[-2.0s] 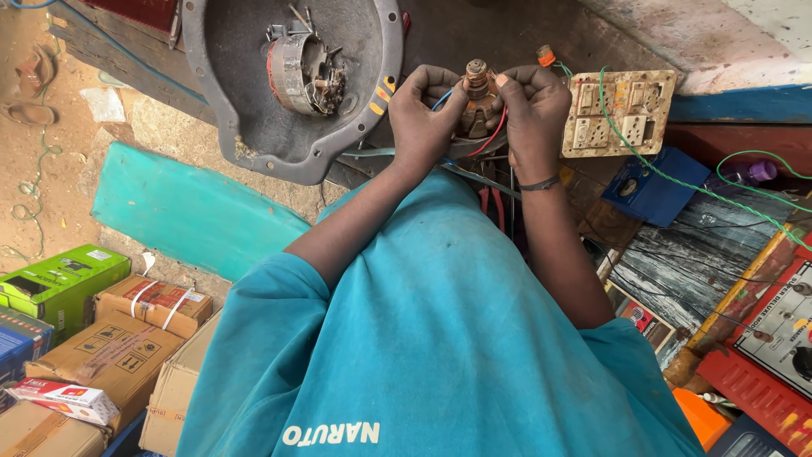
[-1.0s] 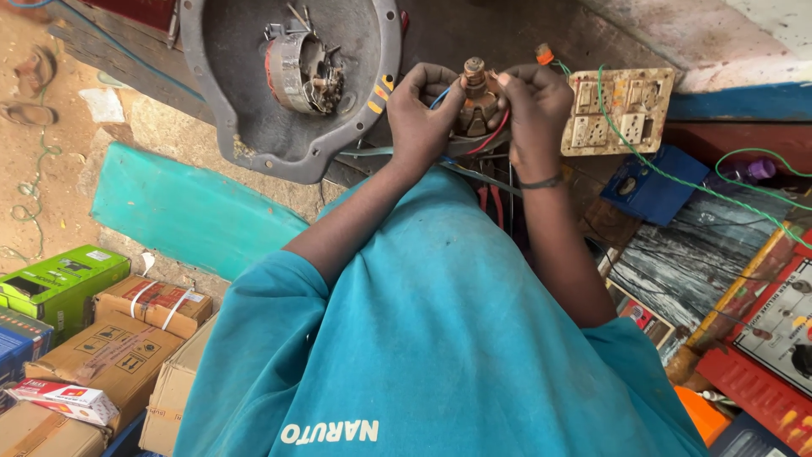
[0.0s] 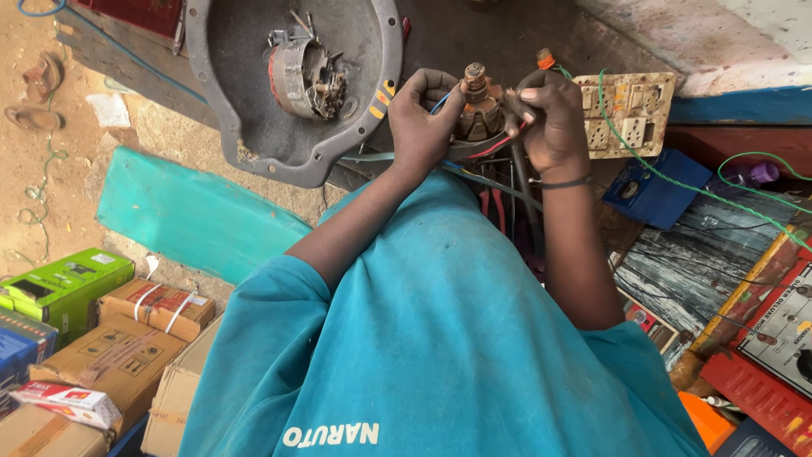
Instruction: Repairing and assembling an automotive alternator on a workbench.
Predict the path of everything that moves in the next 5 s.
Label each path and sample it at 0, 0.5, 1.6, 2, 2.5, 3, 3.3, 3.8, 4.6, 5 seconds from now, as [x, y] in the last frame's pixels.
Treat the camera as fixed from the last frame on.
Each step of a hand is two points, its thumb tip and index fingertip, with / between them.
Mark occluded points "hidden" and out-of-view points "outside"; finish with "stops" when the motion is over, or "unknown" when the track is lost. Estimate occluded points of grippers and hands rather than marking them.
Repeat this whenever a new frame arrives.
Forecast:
blue test lead: [440, 103] [441, 104] [437, 102] [437, 104] [437, 104] [426, 162] [393, 207] [394, 230] [423, 217] [428, 232]
red test lead: [500, 145] [501, 147] [490, 147] [492, 146] [493, 147] [494, 177] [490, 217] [510, 257] [520, 273] [520, 273]
left hand: [464, 85]/[455, 87] [463, 86]/[454, 88] [462, 87]/[452, 88] [462, 88]/[453, 89] [462, 88]/[453, 89] [436, 96]/[429, 99] [386, 161]/[380, 163] [391, 193]/[389, 198] [416, 198]/[412, 186] [365, 186]/[372, 187]
right hand: [520, 89]/[518, 94] [523, 107]/[522, 109] [482, 101]/[487, 99] [496, 87]/[501, 90] [495, 86]/[500, 89] [523, 150]/[527, 144] [531, 203]/[527, 197] [553, 248]/[547, 249] [623, 270]/[612, 255] [548, 273]/[542, 271]

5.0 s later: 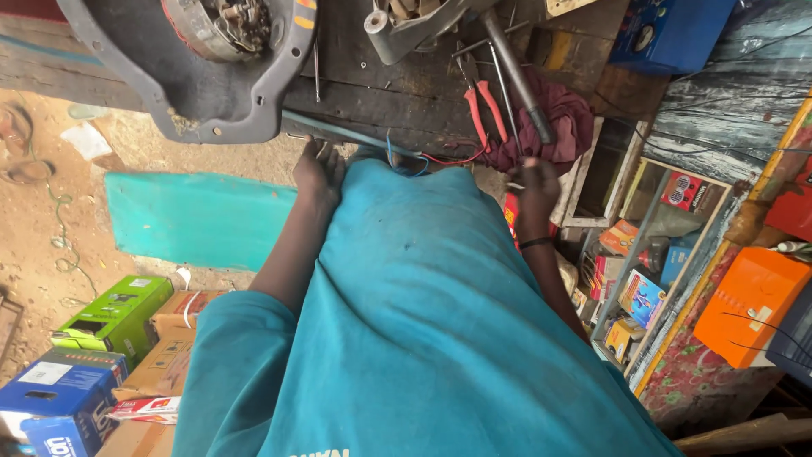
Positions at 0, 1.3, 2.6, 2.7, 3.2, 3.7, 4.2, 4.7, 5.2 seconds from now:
wooden drawer full of tools: hidden [276, 125] [241, 147] [235, 147] [246, 146] [253, 132] [293, 122] [305, 116] [298, 118]
left hand: [312, 137]/[325, 137] [219, 126]/[234, 114] [261, 167]/[224, 188] [255, 168]/[211, 190] [263, 166]/[244, 180] [253, 159]/[254, 160] [297, 149]/[298, 150] [312, 167]/[315, 166] [305, 183]/[310, 183]
right hand: [534, 161]/[528, 162] [488, 211]/[493, 222] [453, 171]/[460, 173] [454, 173]/[462, 175] [454, 173]/[461, 179] [468, 199]/[471, 204] [484, 206]/[483, 200] [463, 201]/[467, 196] [469, 202]/[469, 202]

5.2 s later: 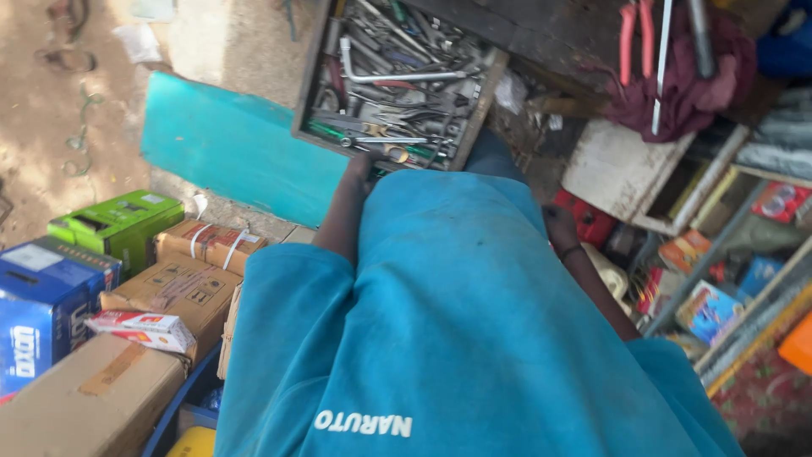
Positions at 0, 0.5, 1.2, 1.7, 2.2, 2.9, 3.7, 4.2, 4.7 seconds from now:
wooden drawer full of tools: [396, 86] [396, 100] [398, 104] [395, 99] [397, 93] [389, 51] [380, 23] stops
maroon rag: [679, 79] [679, 79] [679, 79] [679, 79] [679, 79] [679, 79] outside outside outside
left hand: [383, 154]/[386, 155] [376, 169]/[379, 168] [378, 167]/[379, 169] [363, 134]/[368, 146] [362, 130]/[372, 141] [346, 69]/[374, 83] [371, 65]/[370, 76] [367, 67]/[378, 83] outside/[377, 21]
right hand: [540, 211]/[538, 211] [523, 214]/[520, 216] [520, 205]/[517, 211] [528, 225]/[528, 226] [533, 211]/[530, 215] [573, 197]/[587, 200] [779, 8]/[802, 14] outside outside

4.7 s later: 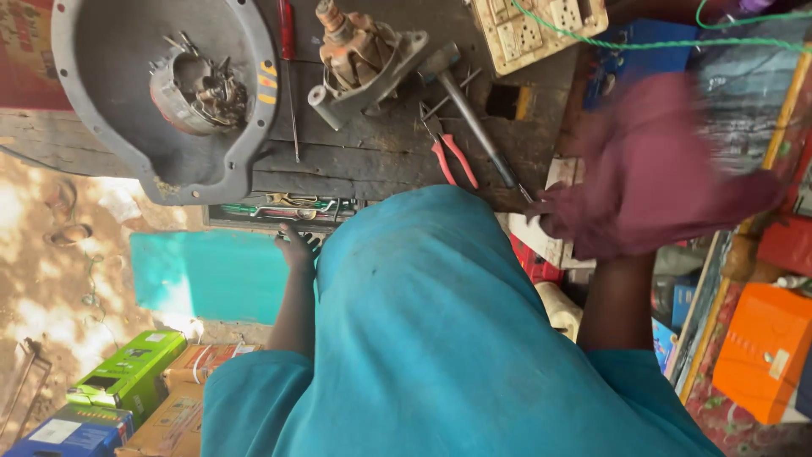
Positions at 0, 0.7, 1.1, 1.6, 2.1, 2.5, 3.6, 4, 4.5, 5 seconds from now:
gray metal pan holding alternator parts: [167, 86] [167, 86] [180, 117] [187, 76] [223, 110] [239, 164] [180, 179] [153, 161] [127, 125] [95, 63]
maroon rag: [647, 171] [496, 146] [478, 134] [445, 144] [445, 134] [449, 122] [398, 90] [374, 68] stops
left hand: [282, 222]/[281, 233] [286, 226]/[289, 230] [179, 188]/[180, 187] [211, 162]/[219, 185] [244, 197]/[249, 205] [251, 246]/[248, 251] [199, 258]/[194, 256] [182, 253]/[175, 247] [166, 220]/[164, 217] [126, 171]/[125, 171]
right hand: [577, 142]/[576, 114] [508, 128]/[501, 114] [459, 135]/[473, 116] [442, 128]/[452, 118] [437, 117]/[446, 113] [441, 98]/[456, 86] [391, 85]/[398, 79] [232, 169]/[245, 154] [210, 112]/[204, 98] [151, 91]/[150, 92]

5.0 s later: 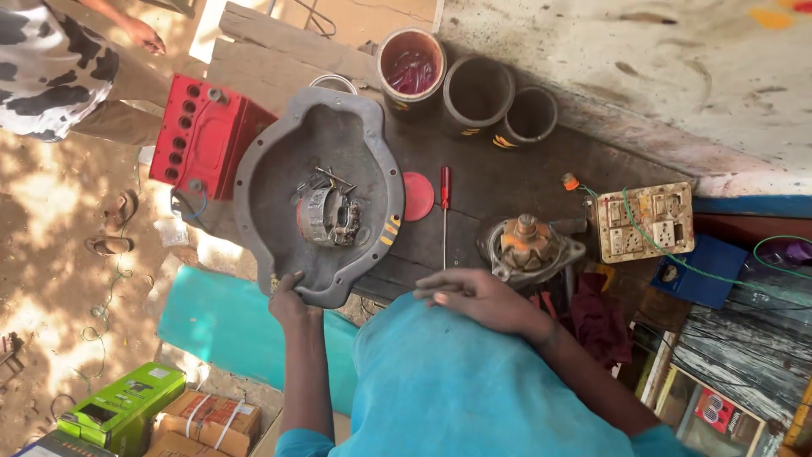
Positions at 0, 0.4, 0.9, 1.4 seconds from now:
maroon rag: [599, 320] [599, 320] [599, 320] [608, 352]
right hand: [437, 301]/[418, 286] [469, 285]/[452, 270] [505, 309]/[502, 289] [626, 361]/[660, 357]

